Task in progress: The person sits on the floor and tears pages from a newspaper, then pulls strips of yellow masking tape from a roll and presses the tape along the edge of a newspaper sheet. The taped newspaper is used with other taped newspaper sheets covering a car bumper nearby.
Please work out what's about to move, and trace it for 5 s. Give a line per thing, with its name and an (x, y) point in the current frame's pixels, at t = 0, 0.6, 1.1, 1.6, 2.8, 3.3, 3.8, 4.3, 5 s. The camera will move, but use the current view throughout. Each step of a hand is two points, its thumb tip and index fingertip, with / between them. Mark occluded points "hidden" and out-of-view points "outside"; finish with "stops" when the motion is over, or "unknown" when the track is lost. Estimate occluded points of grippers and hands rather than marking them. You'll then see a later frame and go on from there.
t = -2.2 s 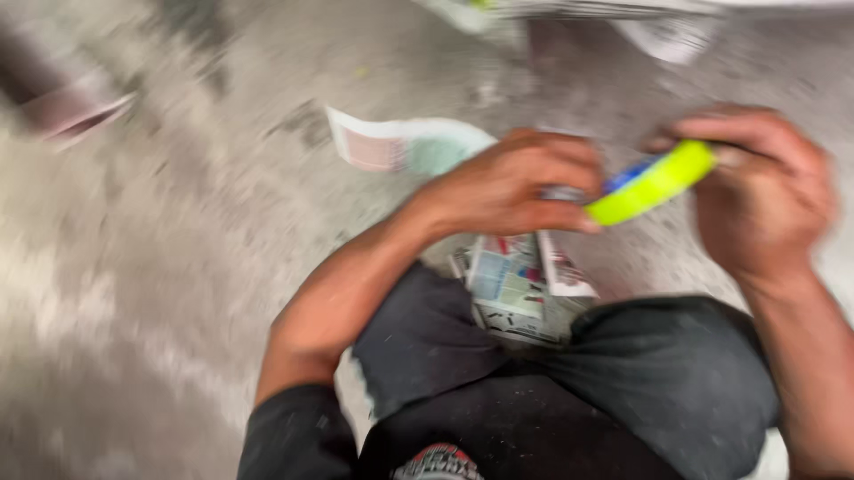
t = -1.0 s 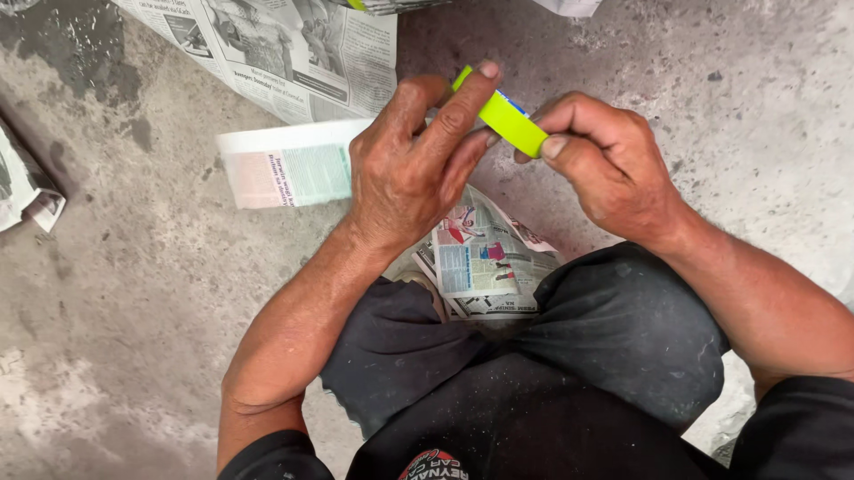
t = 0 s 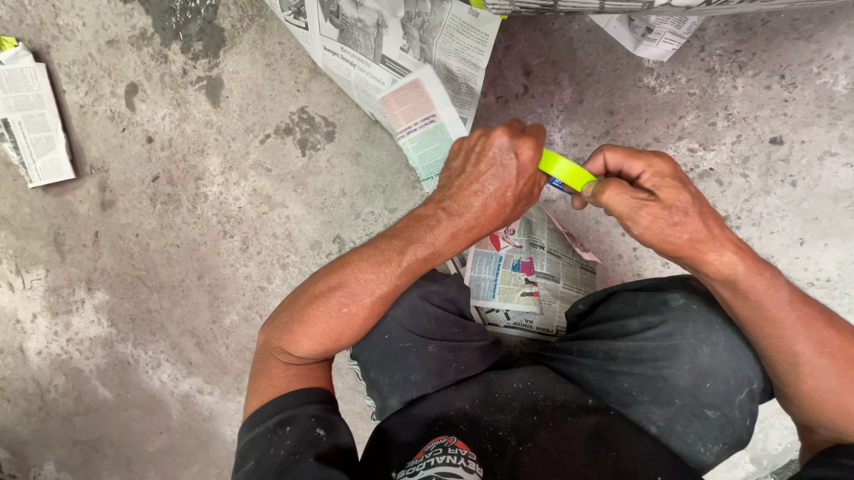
yellow masking tape roll: (562, 173) (564, 159) (599, 143) (642, 129) (643, 82) (608, 113) (603, 120) (593, 121) (571, 131)
long newspaper strip: (431, 140) (452, 130) (443, 142) (466, 158) (541, 255) (543, 249) (534, 242) (521, 253) (511, 256)
left hand: (540, 163)/(530, 145) (532, 143)/(542, 127) (560, 113)/(559, 93) (595, 98)/(587, 89) (636, 163)/(628, 131) (623, 165)/(634, 137) (608, 172)/(619, 156) (596, 170)/(605, 157) (575, 175)/(581, 163)
right hand: (598, 189)/(582, 196) (595, 186)/(576, 188) (623, 173)/(607, 166) (661, 164)/(653, 164) (685, 144)/(669, 127) (656, 136)/(692, 84) (649, 141)/(675, 98) (636, 139)/(655, 100) (616, 150)/(626, 113)

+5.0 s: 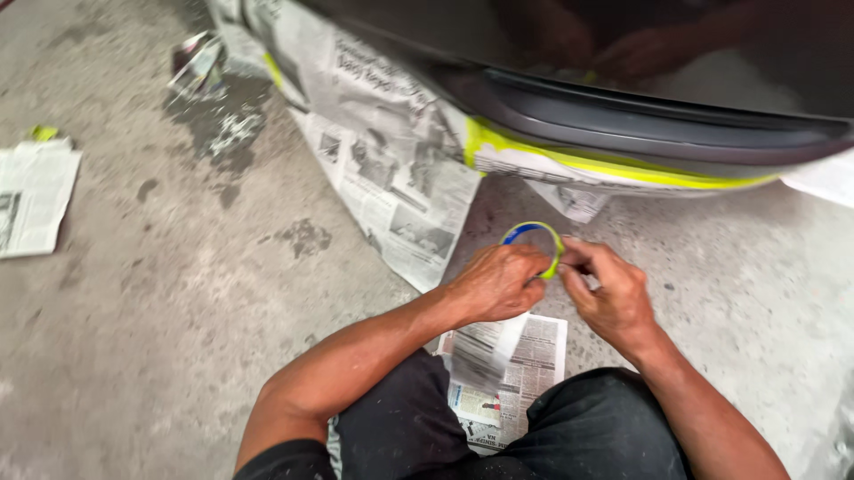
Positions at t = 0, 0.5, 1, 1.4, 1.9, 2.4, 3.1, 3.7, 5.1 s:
yellow masking tape roll: (531, 251) (524, 248) (528, 230) (526, 239) (531, 240) (564, 239) (540, 263) (530, 262) (471, 251)
long newspaper strip: (486, 347) (487, 346) (511, 337) (510, 310) (504, 272) (515, 276) (406, 215) (440, 213) (438, 230)
left hand: (535, 282)/(539, 275) (529, 276)/(526, 269) (525, 257)/(528, 251) (504, 240)/(511, 248) (498, 243)/(501, 236) (524, 237)/(525, 231) (509, 233)/(512, 228) (505, 231)/(506, 225) (411, 229)/(407, 217)
right hand: (563, 267)/(567, 241) (554, 282)/(548, 260) (534, 280)/(538, 251) (516, 285)/(517, 267) (511, 285)/(521, 252) (536, 287)/(552, 261) (539, 307)/(545, 298) (527, 302)/(530, 287) (462, 275)/(465, 273)

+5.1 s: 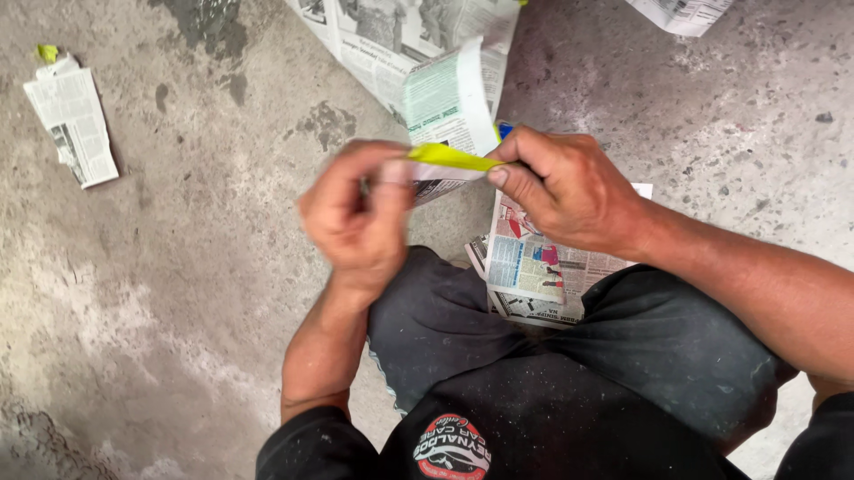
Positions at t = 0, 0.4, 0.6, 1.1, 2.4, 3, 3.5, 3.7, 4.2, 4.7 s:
yellow masking tape roll: (504, 139) (516, 157) (515, 168) (467, 210) (459, 244) (460, 256) (465, 250) (473, 228) (501, 175) (507, 191)
long newspaper strip: (448, 127) (359, 158) (449, 155) (387, 221) (405, 293) (408, 301) (418, 298) (421, 275) (419, 227) (408, 223)
left hand: (400, 143)/(388, 129) (455, 198)/(459, 183) (440, 213)/(450, 205) (362, 237)/(351, 240) (395, 441)/(388, 418) (409, 454)/(398, 432) (405, 461)/(386, 439) (383, 368)/(382, 373) (369, 216)/(371, 204) (495, 203)/(494, 193)
right hand: (493, 175)/(499, 169) (483, 194)/(496, 194) (480, 211)/(500, 207) (471, 254)/(435, 184) (465, 291)/(397, 280) (483, 303)/(405, 306) (480, 303)/(441, 303) (474, 284)/(456, 276) (492, 208)/(505, 206) (505, 215)/(510, 206)

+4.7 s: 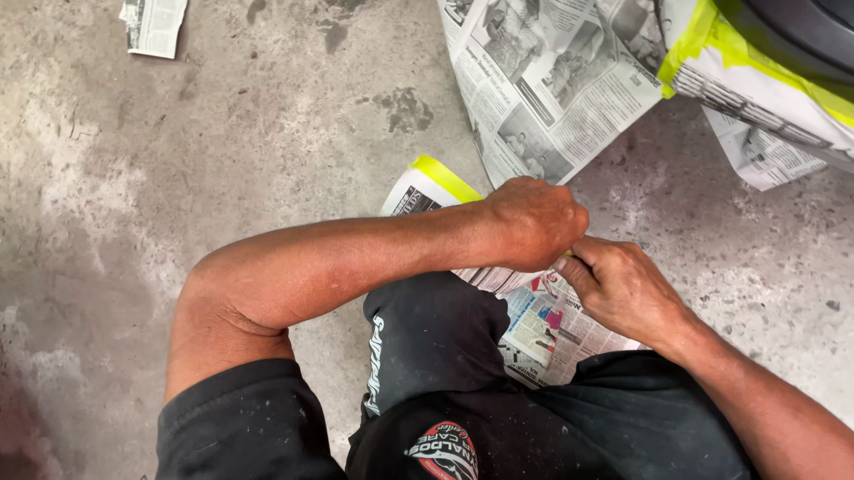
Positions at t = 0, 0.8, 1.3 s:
yellow masking tape roll: (573, 247) (579, 280) (560, 284)
long newspaper strip: (460, 233) (489, 284) (488, 308)
left hand: (551, 252)/(551, 243) (491, 365)/(492, 353) (482, 406)/(484, 390)
right hand: (556, 267)/(561, 260) (547, 327)/(515, 255) (531, 338)/(486, 282)

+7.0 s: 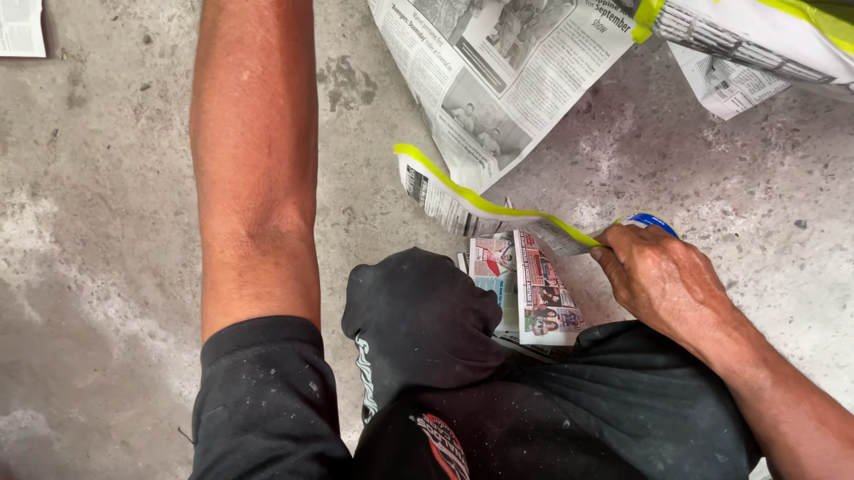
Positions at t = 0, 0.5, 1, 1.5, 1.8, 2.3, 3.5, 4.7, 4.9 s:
yellow masking tape roll: (649, 231) (642, 233) (640, 225) (644, 234) (603, 237) (609, 265) (809, 375) (642, 305) (645, 311)
long newspaper strip: (494, 219) (498, 229) (487, 233) (442, 212) (422, 207) (348, 251) (582, 315) (640, 258) (671, 262)
right hand: (597, 257)/(609, 251) (593, 259)/(602, 252) (591, 252)/(599, 247) (597, 259)/(605, 255) (583, 272)/(592, 221) (567, 314)/(557, 237) (774, 379)/(782, 310) (648, 297)/(655, 275) (815, 319)/(851, 244)

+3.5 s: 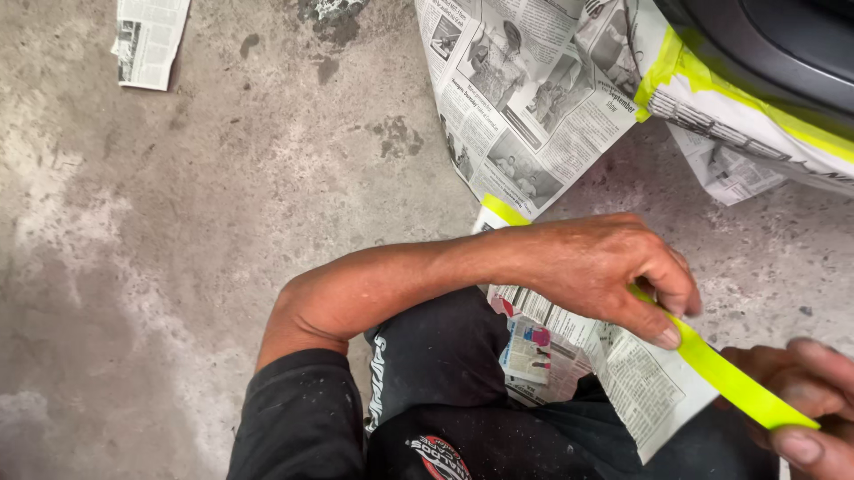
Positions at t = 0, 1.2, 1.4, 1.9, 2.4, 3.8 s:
yellow masking tape roll: (798, 424) (648, 367) (651, 373) stops
long newspaper strip: (580, 327) (634, 284) (661, 289) (761, 343) (816, 327) (788, 203)
left hand: (664, 343)/(650, 326) (660, 292)/(657, 276) (694, 288)/(687, 273) (739, 335)/(805, 307) (661, 218)/(656, 209) unknown
right hand: (767, 429)/(769, 357) (653, 360)/(661, 339) (795, 359)/(826, 299) (770, 355)/(797, 345) outside outside

